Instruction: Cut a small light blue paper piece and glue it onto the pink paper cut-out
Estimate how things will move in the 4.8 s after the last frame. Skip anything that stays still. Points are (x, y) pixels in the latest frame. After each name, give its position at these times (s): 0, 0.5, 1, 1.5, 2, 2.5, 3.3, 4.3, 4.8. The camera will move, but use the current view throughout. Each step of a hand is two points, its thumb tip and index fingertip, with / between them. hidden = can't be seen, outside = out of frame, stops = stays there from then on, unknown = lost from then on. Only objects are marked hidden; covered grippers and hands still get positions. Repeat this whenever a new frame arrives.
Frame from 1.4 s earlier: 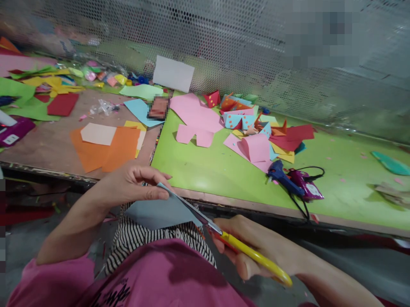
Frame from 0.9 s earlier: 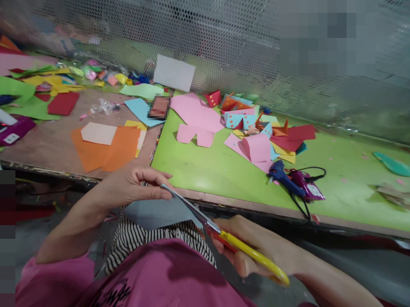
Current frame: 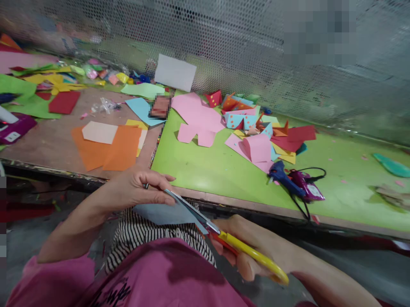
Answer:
scissors with yellow and red handles: (221, 235) (217, 233) (227, 207) (208, 179) (216, 176) (223, 168) stops
light blue paper sheet: (165, 213) (164, 214) (163, 206) (119, 115) (127, 154) stops
small light blue paper strip: hidden hidden hidden hidden (200, 157) (210, 166) (204, 170) (205, 172) (204, 174)
left hand: (174, 201)/(174, 201) (173, 203)/(173, 205) (176, 182)/(172, 186) (107, 87)/(104, 79) (195, 154)/(197, 154) (210, 162)/(208, 160) (213, 164)/(202, 170) (210, 176)/(204, 181) (206, 177)/(202, 182)
right hand: (222, 280)/(226, 254) (226, 277)/(219, 251) (215, 228)/(223, 217) (208, 187)/(210, 175) (217, 182)/(214, 172) (211, 170)/(210, 158) (210, 177)/(207, 175) (207, 172)/(210, 174) (207, 169)/(209, 175)

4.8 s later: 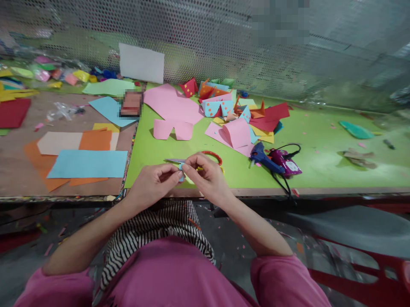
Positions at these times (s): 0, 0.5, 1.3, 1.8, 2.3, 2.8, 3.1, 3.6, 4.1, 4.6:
small light blue paper strip: (181, 170) (182, 171) (184, 167) (182, 168) (179, 171) (179, 164) (175, 165) (167, 163) (174, 170) (173, 171)
left hand: (183, 173)/(182, 179) (182, 174)/(181, 181) (182, 173)/(178, 178) (179, 171)/(175, 171) (173, 171)/(170, 173) (168, 158)/(166, 156) (179, 161)/(176, 163) (173, 161)/(169, 162) (166, 157)/(163, 159) (172, 162)/(172, 169)
right hand: (182, 165)/(186, 171) (183, 165)/(186, 171) (188, 163)/(187, 166) (187, 167)/(188, 171) (184, 174)/(186, 178) (186, 170)/(187, 174) (179, 169)/(180, 173) (180, 172)/(182, 178) (177, 172)/(182, 179) (176, 174)/(180, 181)

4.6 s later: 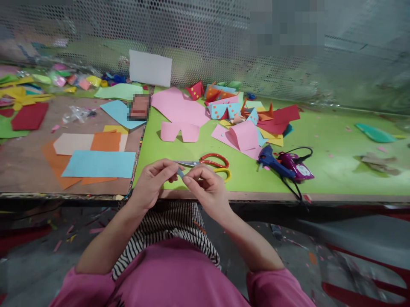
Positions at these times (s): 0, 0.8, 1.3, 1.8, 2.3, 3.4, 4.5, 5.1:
small light blue paper strip: (181, 173) (178, 171) (182, 177) (180, 175) (179, 174) (179, 179) stops
left hand: (180, 164)/(179, 170) (183, 169)/(174, 174) (184, 173)/(178, 175) (181, 177)/(180, 177) (176, 176)/(177, 179) (178, 183)/(179, 184) (176, 183)/(176, 186) (179, 180)/(178, 181)
right hand: (183, 176)/(187, 183) (194, 176)/(185, 175) (187, 180)/(183, 181) (183, 175)/(186, 177) (178, 176)/(183, 176) (176, 180)/(183, 178) (176, 181)/(182, 184) (184, 187)/(178, 189)

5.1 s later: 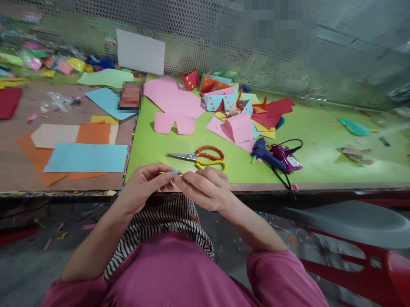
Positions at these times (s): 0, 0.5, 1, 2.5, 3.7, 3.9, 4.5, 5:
small light blue paper strip: (176, 172) (163, 159) (160, 157) (164, 159) (178, 165) (177, 165) (176, 167) (175, 171)
left hand: (176, 172)/(174, 174) (167, 156)/(165, 160) (163, 153)/(164, 158) (168, 154)/(165, 160) (180, 171)/(175, 165) (179, 168)/(175, 172) (174, 166)/(172, 172) (176, 171)/(172, 173)
right hand: (181, 180)/(174, 182) (210, 166)/(202, 156) unknown

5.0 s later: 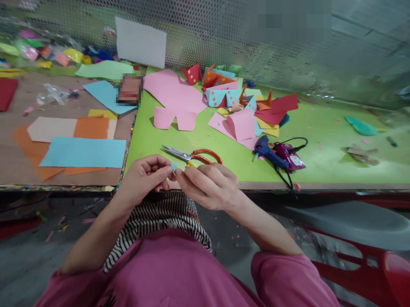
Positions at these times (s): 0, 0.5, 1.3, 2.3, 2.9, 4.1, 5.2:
scissors with yellow and red handles: (190, 159) (190, 159) (190, 159) (190, 159) (190, 159) (194, 162) (190, 191)
small light blue paper strip: (174, 167) (175, 175) (175, 173) (180, 174) (177, 177) (150, 153) (153, 152)
left hand: (176, 167)/(171, 170) (177, 173)/(171, 174) (174, 175)/(172, 174) (179, 177)/(178, 174) (173, 177)/(175, 177) (151, 150)/(146, 147) (151, 146)/(153, 149)
right hand: (183, 175)/(179, 177) (182, 183)/(173, 188) (175, 171)/(180, 175) (182, 172)/(181, 176) (178, 179)/(180, 181) (202, 171)/(199, 160) (215, 213)/(189, 201)

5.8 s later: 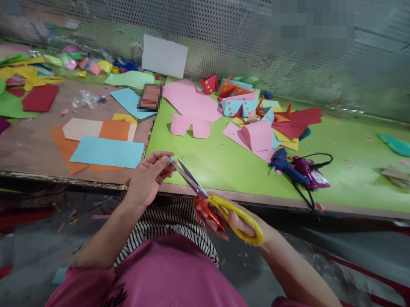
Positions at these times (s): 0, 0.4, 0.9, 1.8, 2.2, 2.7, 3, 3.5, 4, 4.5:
scissors with yellow and red handles: (206, 198) (204, 200) (211, 207) (204, 183) (227, 175) (231, 176) (217, 183) (228, 164) (211, 175) (199, 183)
small light blue paper strip: (171, 159) (171, 164) (173, 175) (196, 186) (202, 186) (200, 181) (201, 186) (201, 178) (186, 165) (174, 160)
left hand: (171, 154)/(170, 156) (174, 163)/(165, 151) (172, 174)/(162, 156) (192, 194)/(191, 180) (199, 190)/(195, 177) (202, 181)/(194, 180) (201, 187)/(195, 186) (199, 182)/(198, 177) (188, 164)/(182, 166) (180, 159)/(175, 161)
right hand: (231, 220)/(200, 207) (221, 227)/(200, 211) (218, 229)/(207, 217) (192, 200)/(206, 180) (200, 189)/(217, 175) (203, 182)/(217, 174) (197, 193)/(216, 180) (202, 176)/(211, 168) (192, 197)/(208, 174) (185, 204)/(201, 176)

